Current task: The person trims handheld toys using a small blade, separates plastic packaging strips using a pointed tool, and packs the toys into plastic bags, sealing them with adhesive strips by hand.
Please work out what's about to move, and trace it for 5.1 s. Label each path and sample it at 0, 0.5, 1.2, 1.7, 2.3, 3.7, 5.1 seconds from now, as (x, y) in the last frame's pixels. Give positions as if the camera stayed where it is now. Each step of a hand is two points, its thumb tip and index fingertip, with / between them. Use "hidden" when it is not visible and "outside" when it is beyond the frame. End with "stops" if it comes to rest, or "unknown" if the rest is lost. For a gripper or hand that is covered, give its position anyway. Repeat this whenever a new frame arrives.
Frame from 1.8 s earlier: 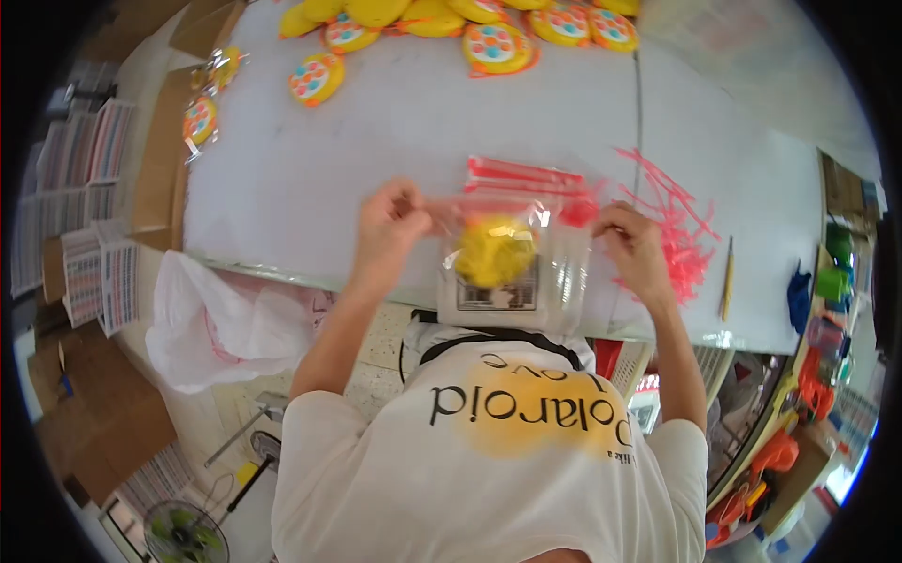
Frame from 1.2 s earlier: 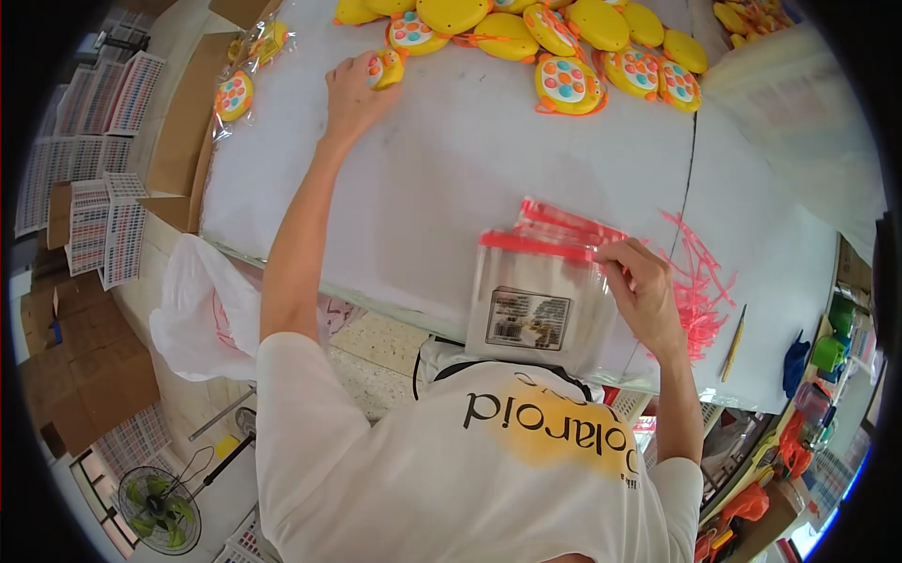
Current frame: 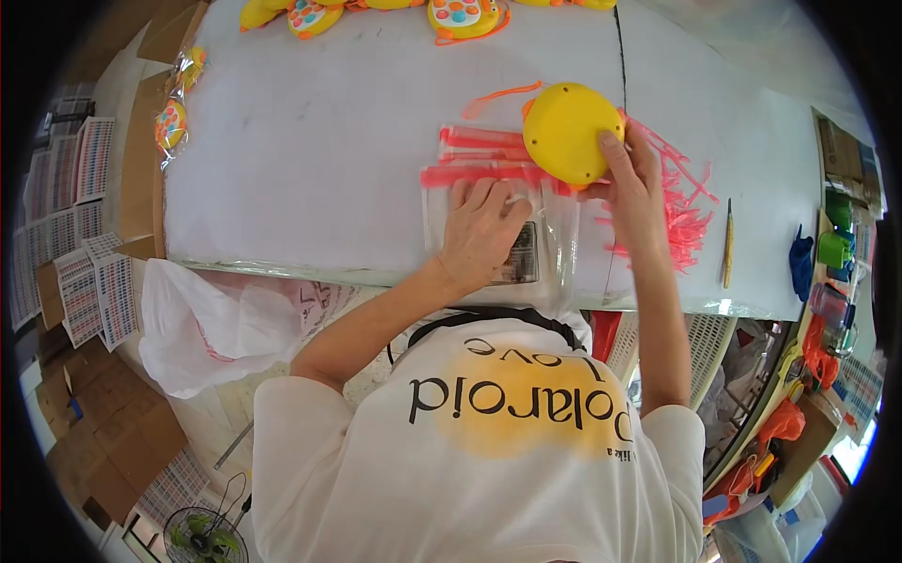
yellow duck toy with orange strap: (572, 134) (543, 193) (519, 194) (508, 255) (516, 252) (522, 253) (505, 253)
pink adhesive backing strip: (486, 175) (486, 175) (474, 166) (490, 174) (636, 163) (606, 150) hidden
left hand: (507, 222)/(519, 206) (509, 224)/(518, 202) (473, 174)/(480, 175) (488, 187)/(504, 184) (475, 189)/(487, 193) (478, 197)/(486, 197) (435, 212)/(436, 215)
right hand: (605, 133)/(590, 123) (564, 225)/(560, 173) (551, 197)/(546, 167) (512, 186)/(507, 170) (649, 168)/(648, 167) (622, 145)/(617, 130) (584, 220)/(571, 220)

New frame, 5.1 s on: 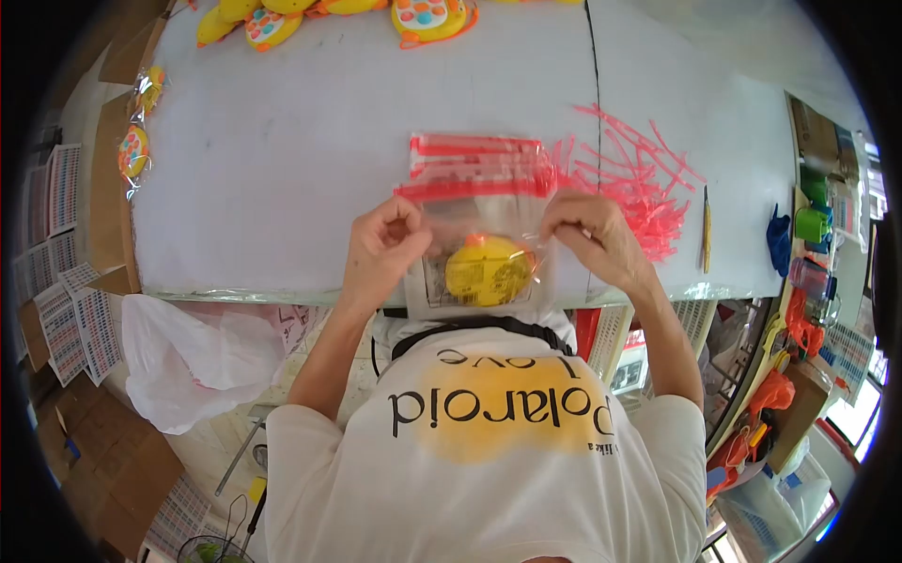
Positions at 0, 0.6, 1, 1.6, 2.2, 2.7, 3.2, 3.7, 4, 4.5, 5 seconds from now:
yellow duck toy with orange strap: (489, 269) (109, 56) hidden hidden hidden hidden hidden hidden hidden hidden hidden
yellow duck toy with orange strap: hidden outside (579, 29) (526, 133) (545, 164) (567, 122) (535, 111) (506, 206) (498, 172) (484, 205) (483, 263)
clear plastic bag with printed label: (482, 258) (110, 55) hidden hidden hidden hidden hidden hidden hidden hidden hidden
clear plastic bag with printed label: hidden (475, 214) (476, 235) (481, 242) (481, 242) (481, 242) (479, 245) stops
pink adhesive backing strip: hidden (467, 182) (467, 182) (467, 182) (467, 182) (467, 182) (467, 182) (467, 182) (467, 182) (443, 192) (467, 186)
left hand: (412, 228)/(414, 232) (427, 209)/(427, 168) (464, 230)/(476, 199) (479, 202)/(450, 139) (512, 140)/(517, 136) (484, 187)/(475, 161) (466, 228)/(470, 208) (462, 228)/(460, 211) (480, 237)/(485, 223) (423, 198)/(423, 195) (449, 193)/(465, 193)
right hand: (565, 224)/(552, 226) outside (585, 41)/(579, 14) (556, 117)/(533, 108) (667, 165)/(662, 145) (574, 126)/(564, 93) (543, 123)/(545, 85) (542, 211)/(534, 170) (541, 188)/(529, 149) (520, 211)/(517, 163) (496, 200)/(491, 187)

